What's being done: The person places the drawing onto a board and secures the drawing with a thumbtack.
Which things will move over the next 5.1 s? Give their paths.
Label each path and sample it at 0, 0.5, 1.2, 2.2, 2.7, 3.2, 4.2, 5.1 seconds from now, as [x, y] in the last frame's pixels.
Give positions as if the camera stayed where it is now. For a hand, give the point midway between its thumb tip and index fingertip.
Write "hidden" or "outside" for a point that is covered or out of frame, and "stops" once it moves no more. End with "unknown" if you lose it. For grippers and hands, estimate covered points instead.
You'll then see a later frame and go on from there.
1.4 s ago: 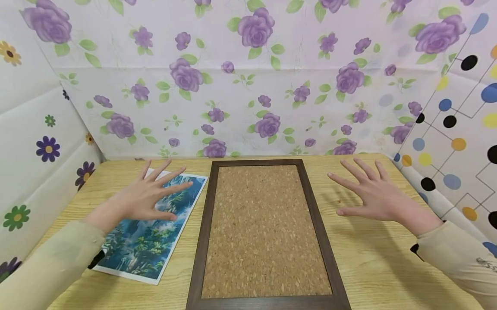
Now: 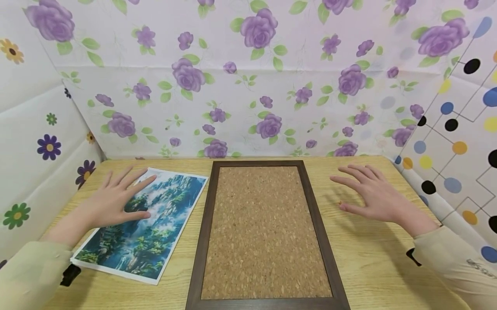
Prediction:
left hand: [154, 194] [146, 194] [138, 196] [127, 205] [125, 211] [122, 211] [115, 213] [114, 206]
right hand: [330, 191] [332, 192] [332, 196] [332, 196] [331, 198] stops

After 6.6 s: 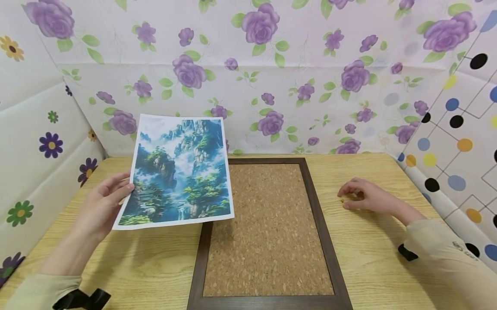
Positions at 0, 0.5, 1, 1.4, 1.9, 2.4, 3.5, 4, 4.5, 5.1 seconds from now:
landscape drawing print: [179, 169] [212, 173] [237, 180] [249, 188] [261, 209] [262, 215] [267, 220] stops
small gold thumbtack: [342, 200] [342, 200] [342, 201] [342, 201] [342, 201] [342, 202] [342, 202] [338, 192] [320, 179] [289, 171]
left hand: [134, 178] [168, 181] [191, 187] [205, 195] [218, 207] [220, 209] [223, 214] stops
right hand: [335, 200] [335, 200] [336, 200] [336, 200] [336, 200] [336, 200] [337, 200] [333, 192] [315, 178] [285, 172]

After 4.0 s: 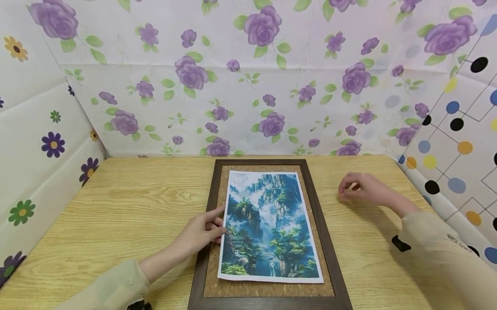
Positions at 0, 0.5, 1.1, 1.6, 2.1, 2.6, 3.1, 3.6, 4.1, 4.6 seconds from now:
small gold thumbtack: [339, 194] [321, 180] [290, 172] [278, 167] [267, 168] [264, 171] stops
right hand: [334, 194] [316, 179] [286, 173] [274, 167] [264, 166] [262, 170] stops

